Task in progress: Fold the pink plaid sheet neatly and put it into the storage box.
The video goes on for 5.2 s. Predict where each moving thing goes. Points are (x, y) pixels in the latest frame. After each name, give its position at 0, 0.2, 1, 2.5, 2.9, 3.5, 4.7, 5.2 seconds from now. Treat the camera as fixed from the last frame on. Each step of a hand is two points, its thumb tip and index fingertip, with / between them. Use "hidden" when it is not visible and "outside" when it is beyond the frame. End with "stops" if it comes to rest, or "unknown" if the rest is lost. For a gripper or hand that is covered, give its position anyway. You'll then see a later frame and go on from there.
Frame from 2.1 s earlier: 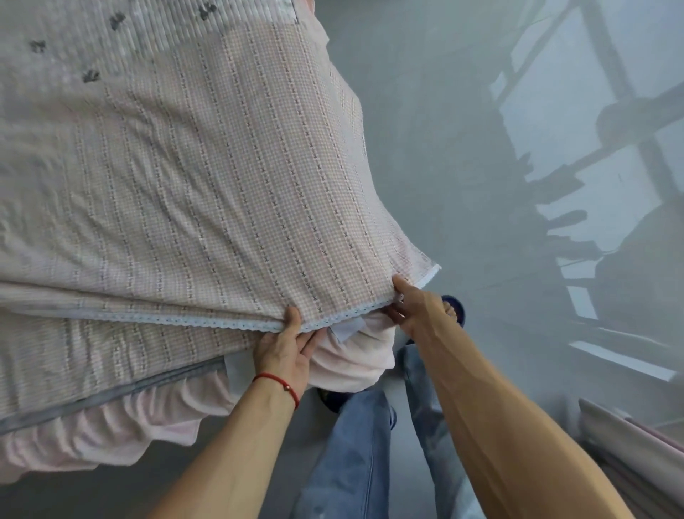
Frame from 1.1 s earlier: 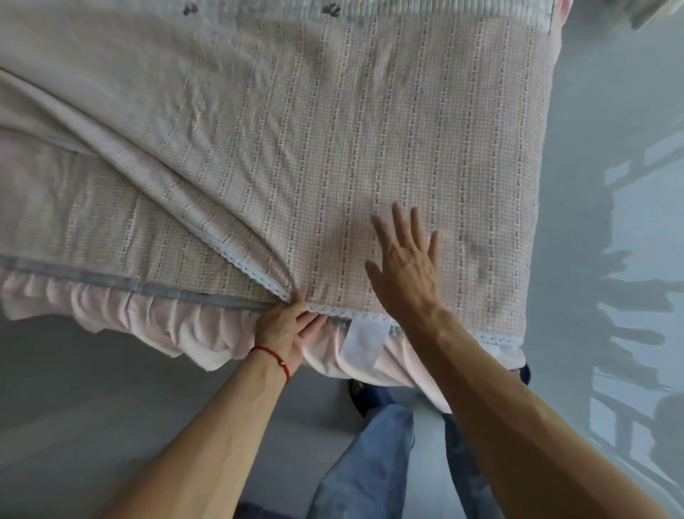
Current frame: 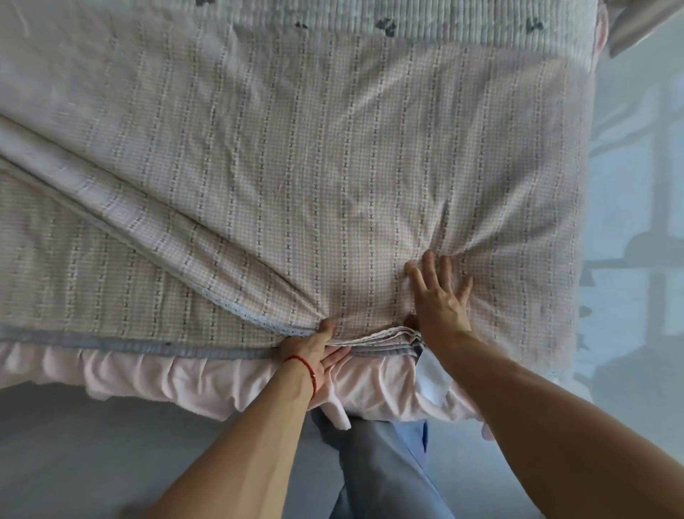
pink plaid sheet: (289, 187) (295, 191) (212, 203) (122, 195) (78, 184) (78, 167) outside outside
left hand: (338, 324)/(339, 333) (338, 323)/(340, 329) (234, 319)/(236, 333) (44, 260)/(35, 272) (34, 295)/(33, 309) (23, 264)/(33, 274) outside outside
right hand: (428, 305)/(414, 257) (420, 312)/(412, 260) (273, 353)/(272, 330) (147, 327)/(151, 338) (127, 324)/(128, 340) (48, 279)/(104, 308) outside outside

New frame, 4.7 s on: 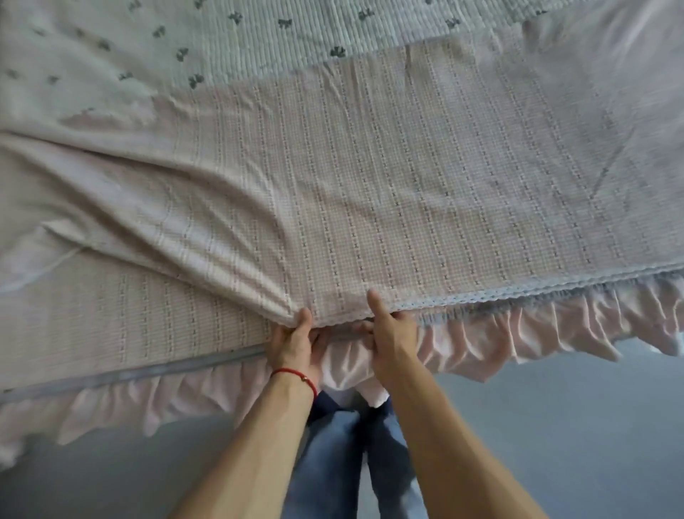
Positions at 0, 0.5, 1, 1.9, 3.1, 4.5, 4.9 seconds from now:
pink plaid sheet: (353, 193) (291, 205) (231, 220) (162, 231) (110, 226) (72, 260) (148, 255)
left hand: (316, 308)/(313, 310) (216, 301)/(221, 305) (155, 300)/(161, 300) (90, 324)/(103, 321) outside/(10, 259) outside (39, 281)/(55, 245)
right hand: (368, 292)/(366, 309) (300, 307)/(304, 317) (244, 326)/(258, 328) (122, 315)/(146, 330) (46, 302)/(68, 321) (3, 372)/(38, 380) (34, 361)/(68, 390)

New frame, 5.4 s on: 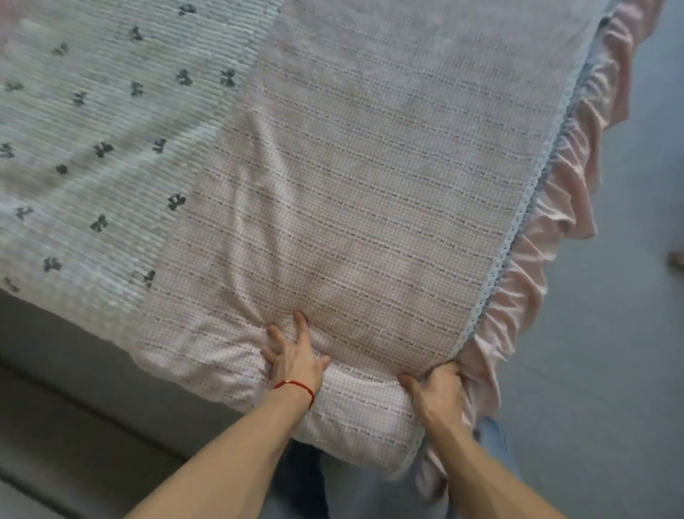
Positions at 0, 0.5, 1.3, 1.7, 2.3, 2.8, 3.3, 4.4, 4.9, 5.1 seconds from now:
pink plaid sheet: (374, 203) (358, 212) (355, 222) (329, 235) (322, 246) (323, 242) (314, 252) (138, 277) (33, 188) (41, 133)
left hand: (326, 353)/(297, 311) (324, 348)/(290, 305) (324, 375)/(307, 309) (158, 346)/(155, 302) (155, 358)/(158, 343) (155, 347)/(144, 329) (126, 347)/(127, 341) outside outside outside
right hand: (398, 378)/(440, 369) (398, 396)/(426, 394) (381, 431)/(402, 434) (370, 479)/(397, 477) (363, 495)/(356, 484) (365, 491)/(354, 479) (367, 484)/(368, 484) outside outside outside

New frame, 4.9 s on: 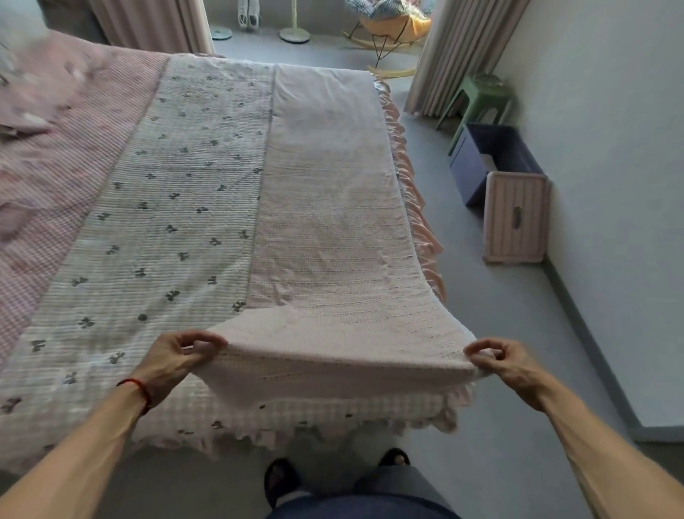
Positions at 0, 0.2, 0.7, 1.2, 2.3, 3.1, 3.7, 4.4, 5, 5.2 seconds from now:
pink plaid sheet: (337, 235) (334, 225) (350, 205) (339, 239) (338, 250) stops
left hand: (217, 346)/(226, 344) (217, 359)/(229, 332) (236, 305)/(232, 287) (255, 282)/(241, 275) (254, 261)/(253, 258) (258, 317)/(255, 323) (253, 264)/(255, 268) (282, 290)/(274, 271) (266, 356)/(276, 320) (247, 335)/(265, 314)
right hand: (472, 359)/(465, 355) (471, 346)/(465, 338) (442, 277)/(447, 285) (403, 274)/(419, 269) (400, 263)/(410, 260) (407, 313)/(413, 311) (413, 265)/(417, 276) (382, 273)/(390, 256) (396, 331)/(392, 303) (408, 334)/(397, 311)

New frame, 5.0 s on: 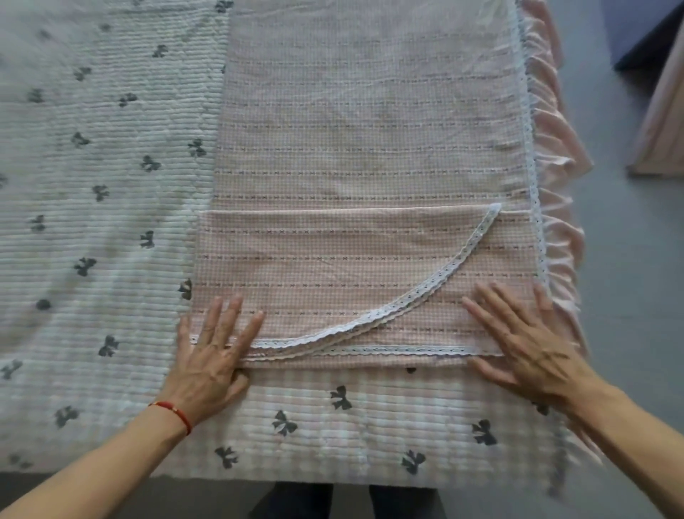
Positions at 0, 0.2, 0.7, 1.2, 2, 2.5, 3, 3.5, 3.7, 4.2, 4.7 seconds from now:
pink plaid sheet: (369, 182) (368, 174) (378, 38) (375, 25) (374, 21) (372, 39) (424, 36) (387, 35) (381, 41) (379, 18) (394, 19)
left hand: (239, 373)/(255, 314) (198, 351)/(232, 307) (146, 186)/(141, 174) (228, 86)/(211, 105) (291, 102)/(280, 70) (306, 116)/(294, 84) (417, 99)/(388, 82) (419, 119)/(388, 95) (417, 129)/(384, 106) (400, 101)/(375, 86) (354, 151)/(327, 192)
right hand: (473, 354)/(471, 295) (495, 353)/(478, 305) (580, 176)/(595, 169) (497, 99)/(506, 102) (459, 103)/(470, 64) (453, 119)/(466, 86) (458, 117)/(467, 81) (437, 114)/(415, 87) (437, 120)/(413, 95) (445, 120)/(414, 99) (444, 112)/(409, 91)

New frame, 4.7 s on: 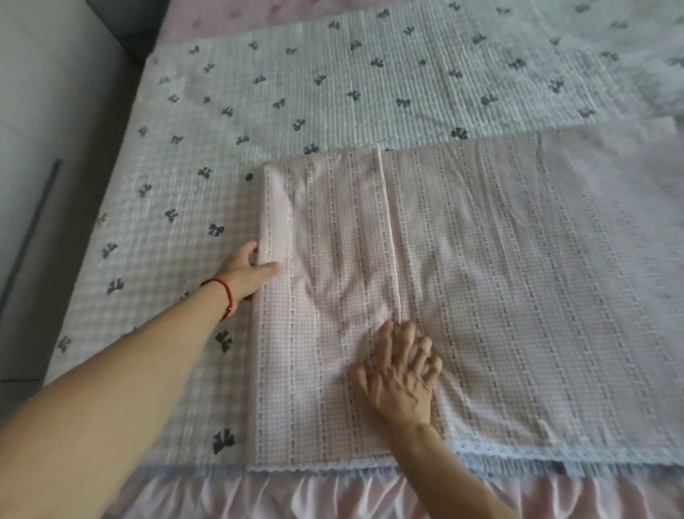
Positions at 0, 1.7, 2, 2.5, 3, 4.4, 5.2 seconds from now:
pink plaid sheet: (470, 294) (639, 249) (576, 248) (542, 263) (595, 281) outside outside
left hand: (287, 263)/(265, 250) (439, 244)/(408, 247) (431, 206)/(421, 213) (436, 138)/(406, 162) (425, 139)/(395, 162) outside outside/(655, 358)
right hand: (362, 363)/(394, 324) (558, 218)/(575, 243) (530, 158)/(535, 165) (489, 171)/(498, 145) (513, 245)/(527, 211) outside outside

